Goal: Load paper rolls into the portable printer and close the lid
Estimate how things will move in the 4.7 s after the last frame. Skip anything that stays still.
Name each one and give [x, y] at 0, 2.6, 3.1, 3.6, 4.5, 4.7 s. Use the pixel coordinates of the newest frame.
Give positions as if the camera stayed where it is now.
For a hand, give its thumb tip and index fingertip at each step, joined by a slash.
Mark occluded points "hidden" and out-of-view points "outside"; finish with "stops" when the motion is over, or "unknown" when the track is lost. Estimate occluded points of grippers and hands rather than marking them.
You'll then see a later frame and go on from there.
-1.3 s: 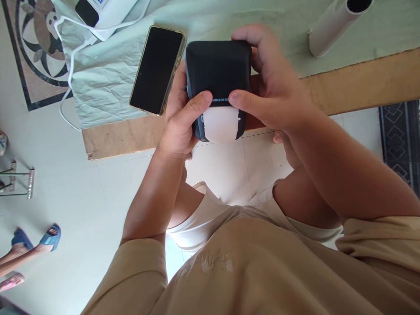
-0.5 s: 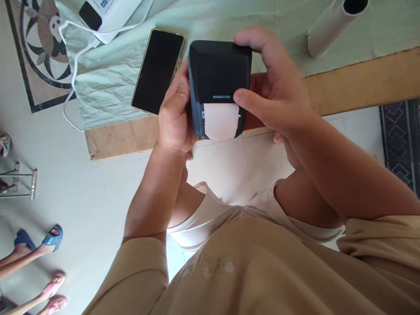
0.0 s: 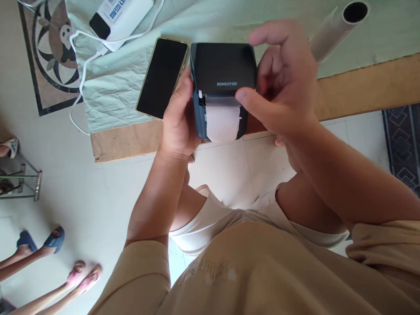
white paper roll with narrow core: [222, 116] [275, 49] stops
white paper roll with wide black core: [337, 31] [331, 30] [303, 35] [256, 44] [227, 97] [229, 96]
left hand: [189, 69]/[212, 59] [196, 73]/[211, 67] [196, 74]/[213, 70] [198, 74]/[214, 67] [222, 111]/[210, 70] [222, 112]/[213, 72]
right hand: [236, 96]/[242, 51] [319, 32]/[316, 4] unknown

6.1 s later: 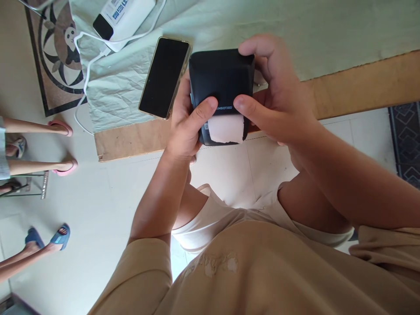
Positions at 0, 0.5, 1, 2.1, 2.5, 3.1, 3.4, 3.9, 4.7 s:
dark portable label printer: [222, 96] [223, 99] [223, 89] stops
white paper roll with narrow core: [276, 45] [276, 45] [276, 45] [276, 45] [276, 45] [276, 45] [276, 45] [277, 41] [245, 52]
white paper roll with wide black core: [226, 129] [225, 131] [233, 125] [228, 84] [237, 78] [329, 20] [335, 16] stops
left hand: [215, 98]/[213, 77] [214, 99]/[214, 70] [187, 79]/[205, 46] [196, 66]/[213, 80] [194, 69]/[212, 87] [197, 73]/[212, 85] [194, 74]/[210, 84] [195, 73]/[212, 84] [189, 64]/[214, 86]
right hand: [236, 106]/[233, 57] [235, 109]/[226, 67] [238, 103]/[229, 59] [237, 71]/[230, 61] [243, 88]/[223, 40] [304, 51]/[327, 4] [304, 47]/outside [274, 53]/[280, 0] [236, 75]/[244, 63]

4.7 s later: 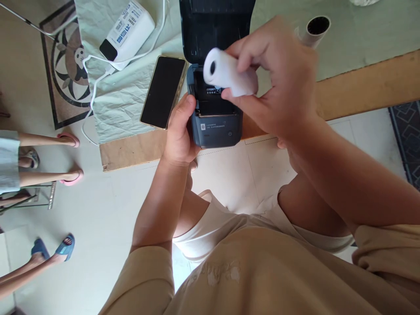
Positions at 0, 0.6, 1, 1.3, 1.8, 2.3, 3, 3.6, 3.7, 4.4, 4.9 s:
white paper roll with narrow core: [230, 73] [214, 93] [211, 102] [211, 106] [218, 108] [221, 131] [221, 127] [218, 101] [217, 100] [239, 71] [258, 69]
left hand: [184, 82]/[209, 100] [187, 84]/[205, 105] [193, 94]/[205, 100] [214, 110]/[207, 94] [216, 121]/[209, 94] [205, 100]/[208, 89] [184, 86]/[207, 86] [190, 80]/[210, 84] [195, 85]/[210, 85] [190, 90]/[206, 93] [184, 85]/[206, 88]
right hand: [227, 89]/[234, 79] [226, 93]/[217, 97] [218, 108]/[214, 119] [216, 127]/[217, 123] [242, 70]/[233, 58] [227, 112]/[221, 63] [234, 99]/[224, 62] [244, 66]/[248, 48] [259, 35]/[262, 55] [241, 92]/[219, 68] [246, 94]/[247, 69]

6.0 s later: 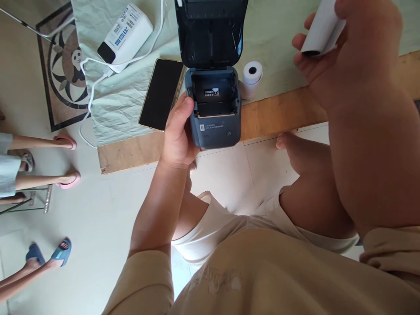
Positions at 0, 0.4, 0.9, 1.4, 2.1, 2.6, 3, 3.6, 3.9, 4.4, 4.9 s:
dark portable label printer: [213, 100] [214, 101] [211, 103] [214, 102] [215, 110] [216, 109] [213, 105] [217, 101] [214, 101] stops
white paper roll with wide black core: [323, 28] [229, 77] [210, 108] [217, 109] [218, 139] [220, 136] [216, 131] [219, 107] [256, 41] [327, 29] [329, 40]
left hand: [188, 91]/[205, 97] [189, 90]/[205, 94] [188, 96]/[204, 94] [213, 112]/[205, 91] [206, 103]/[209, 93] [178, 89]/[207, 91] [179, 84]/[203, 95] [195, 95]/[209, 92] [190, 95]/[203, 97] [192, 91]/[208, 92] [193, 92]/[209, 93]
right hand: [327, 22]/outside [239, 97]/[219, 62] [223, 108]/[216, 113] [245, 37]/[237, 23] [225, 120]/[217, 90] [229, 118]/[220, 89] [227, 108]/[226, 78] [231, 104]/[217, 89] [258, 79]/[231, 50] [299, 60]/[315, 20] [251, 94]/[244, 60]

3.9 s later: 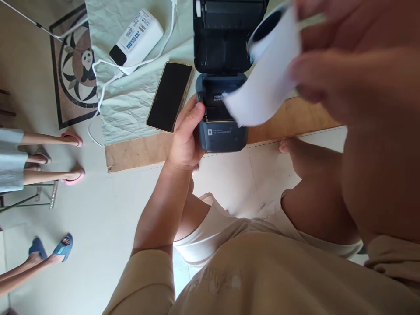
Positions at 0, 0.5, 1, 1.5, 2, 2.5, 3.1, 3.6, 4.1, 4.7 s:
dark portable label printer: [222, 104] [224, 103] [223, 103] [223, 95] [223, 95] [222, 96] [229, 100] [225, 109] [226, 107] [221, 104]
white paper roll with narrow core: [259, 86] [259, 86] [261, 84] [281, 66] [235, 90] [222, 109] [232, 114] [228, 143] [228, 142] [223, 135]
white paper roll with wide black core: [272, 51] [337, 36] [341, 48] stops
left hand: [199, 98]/[211, 100] [202, 95]/[216, 95] [203, 96]/[217, 97] [201, 99]/[213, 93] [202, 98]/[213, 99] [203, 101]/[214, 98] [231, 132]/[216, 85] [218, 127]/[212, 91] unknown
right hand: [268, 84]/[242, 56] [308, 65]/[325, 26] [259, 98]/[253, 64] [269, 64]/[271, 37] [230, 99]/[231, 96] [227, 108]/[223, 122] [263, 54]/[260, 27] [233, 127]/[228, 71] [234, 125]/[229, 64] [231, 120]/[235, 58]

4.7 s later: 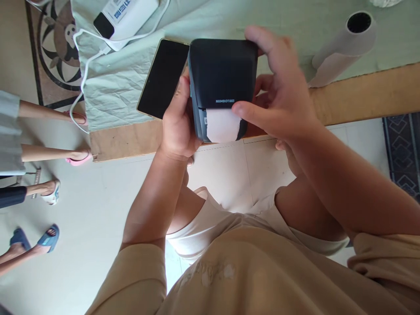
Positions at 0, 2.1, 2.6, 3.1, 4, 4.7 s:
dark portable label printer: [222, 90] [215, 84] [216, 84] [218, 83] [221, 89] [222, 92]
white paper roll with narrow core: [222, 124] [265, 66] [265, 66] [265, 66] hidden hidden
white paper roll with wide black core: [345, 45] [336, 49] [345, 24] [305, 48] [226, 96] [224, 121]
left hand: [182, 70]/[214, 63] [187, 67]/[207, 48] [188, 68]/[206, 53] [196, 75]/[208, 62] [221, 111]/[206, 63] unknown
right hand: [232, 108]/[241, 35] [316, 64]/[326, 19] [354, 23]/outside unknown

